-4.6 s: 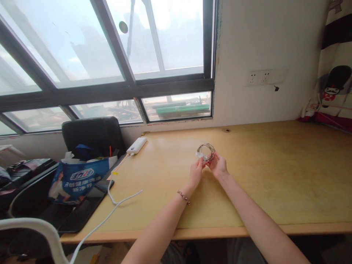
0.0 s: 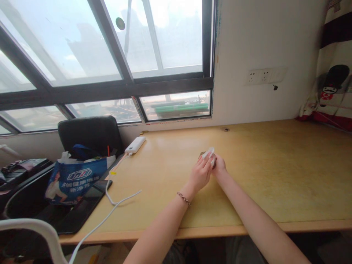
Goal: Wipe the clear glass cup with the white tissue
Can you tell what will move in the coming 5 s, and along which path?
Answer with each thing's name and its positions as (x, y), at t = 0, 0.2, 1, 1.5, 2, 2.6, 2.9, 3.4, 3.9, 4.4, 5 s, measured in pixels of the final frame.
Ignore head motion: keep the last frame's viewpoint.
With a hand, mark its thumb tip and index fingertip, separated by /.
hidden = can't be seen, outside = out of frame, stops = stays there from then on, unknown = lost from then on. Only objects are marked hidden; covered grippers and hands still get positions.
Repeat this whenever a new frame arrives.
clear glass cup: (210, 160) (209, 161) (212, 152) (206, 156) (197, 158) (198, 155) (210, 148) (238, 140) (244, 141) stops
white tissue: (208, 153) (200, 151) (207, 162) (199, 160) (196, 161) (194, 162) (198, 160) (198, 159) (198, 159) (199, 159) (209, 159)
left hand: (212, 168)/(215, 157) (205, 161)/(207, 153) (210, 162)/(214, 168) (200, 157)/(204, 160) unknown
right hand: (211, 154)/(212, 157) (210, 154)/(210, 157) (214, 150)/(213, 153) (204, 156)/(206, 160) (194, 168)/(196, 164) (201, 162)/(200, 161) (211, 155)/(211, 153) (240, 145)/(240, 144) (247, 145)/(247, 144) (231, 144)/(232, 140) (215, 155)/(213, 156)

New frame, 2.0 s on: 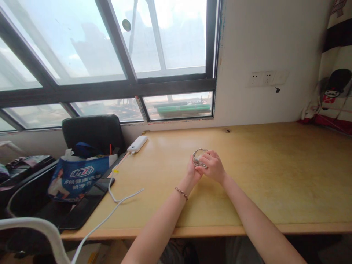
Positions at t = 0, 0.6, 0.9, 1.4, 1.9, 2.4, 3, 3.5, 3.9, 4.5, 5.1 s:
clear glass cup: (200, 158) (201, 155) (212, 148) (240, 141) (246, 143) stops
white tissue: (198, 161) (195, 162) (200, 160) (200, 159) (200, 159) (201, 159) (211, 159) (208, 165) (211, 162) (211, 165) (208, 161)
right hand: (197, 167)/(199, 164) (203, 162)/(202, 161) (213, 155)/(212, 153) (242, 146)/(242, 145) (248, 146)/(248, 146) (233, 145)/(234, 141) (217, 155)/(215, 157) (213, 159)/(211, 160) (216, 156)/(214, 157) (216, 156)/(214, 154) (213, 160)/(211, 159)

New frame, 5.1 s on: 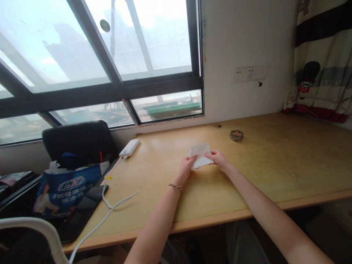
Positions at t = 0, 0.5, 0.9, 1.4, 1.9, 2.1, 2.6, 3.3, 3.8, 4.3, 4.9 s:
white tissue: (201, 156) (202, 156) (205, 155) (211, 155) (204, 162) (199, 156) (200, 157) (204, 159) (207, 154) (205, 152) (205, 157)
left hand: (197, 156)/(199, 158) (193, 155)/(195, 153) (194, 160)/(196, 158) (193, 157)/(196, 156) (201, 158)/(201, 162) (196, 153)/(196, 157) (198, 155)/(199, 157) (205, 161)/(206, 156) (207, 165)/(210, 164) (198, 155)/(199, 158) (201, 162)/(204, 160)
right hand: (205, 155)/(204, 154) (211, 153)/(210, 151) (212, 148)/(211, 149) (215, 146)/(214, 144) (210, 148)/(209, 147) (212, 146)/(209, 145) (206, 152)/(196, 154) (209, 147)/(201, 148) (215, 143)/(207, 144) (214, 145)/(213, 145) (211, 156)/(210, 153)

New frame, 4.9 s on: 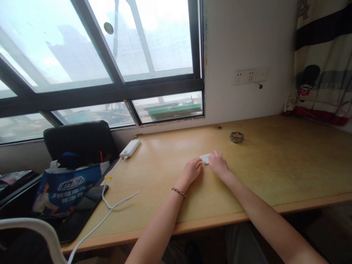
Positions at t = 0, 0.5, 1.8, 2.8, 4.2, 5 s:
white tissue: (206, 158) (226, 154) (248, 154) stops
left hand: (201, 163)/(204, 162) (204, 167)/(208, 168) (205, 167)/(208, 168) (203, 158)/(206, 158) (201, 157)/(206, 158) (200, 155)/(206, 156)
right hand: (211, 157)/(210, 154) (216, 163)/(218, 159) (235, 154)/(235, 157) (199, 157)/(191, 159) (196, 157)/(191, 160) (196, 156)/(192, 156)

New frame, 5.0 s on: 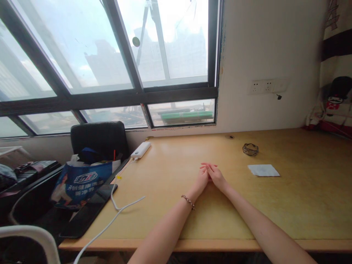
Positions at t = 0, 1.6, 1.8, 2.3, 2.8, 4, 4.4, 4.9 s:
clear glass cup: (250, 150) (250, 150) (252, 147) (250, 150) (218, 147) (166, 154) (167, 153) (167, 151)
white tissue: (264, 170) (195, 178) (196, 179) (194, 178) (191, 175) (192, 178) stops
left hand: (211, 165)/(217, 167) (255, 162)/(255, 156) (266, 161)/(264, 150) (257, 159)/(256, 151) (220, 153)/(220, 153) (168, 159)/(170, 155) (168, 158)/(169, 154) (171, 158)/(172, 152)
right hand: (207, 166)/(202, 165) (193, 192)/(192, 193) (193, 196)/(192, 193) (192, 196)/(192, 192) (192, 194)/(187, 188) (194, 198)/(189, 189) stops

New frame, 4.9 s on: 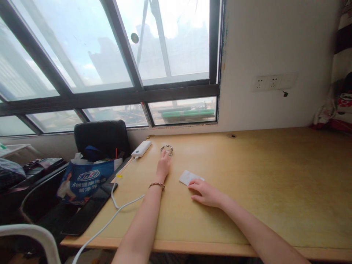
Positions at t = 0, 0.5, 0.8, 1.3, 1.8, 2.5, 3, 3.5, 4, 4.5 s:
white tissue: (191, 179) (189, 179) (164, 176) (158, 176) (158, 175) (158, 175) (158, 175) (158, 175) (158, 175) (167, 169)
left hand: (170, 158)/(172, 152) (202, 181)/(198, 180) (176, 176)/(173, 174) (168, 175)/(164, 173) (195, 168)/(197, 165) (212, 170)/(215, 176) (213, 170)/(216, 176) (212, 169)/(216, 176) (208, 168)/(211, 174) (192, 167)/(184, 160)
right hand: (193, 197)/(188, 191) (223, 160)/(219, 162) (223, 162)/(220, 164) (221, 164)/(218, 166) (216, 162)/(210, 171) (204, 172)/(206, 177) (204, 171)/(207, 179) (204, 172)/(208, 181) (207, 168)/(207, 181) (209, 167)/(208, 178)

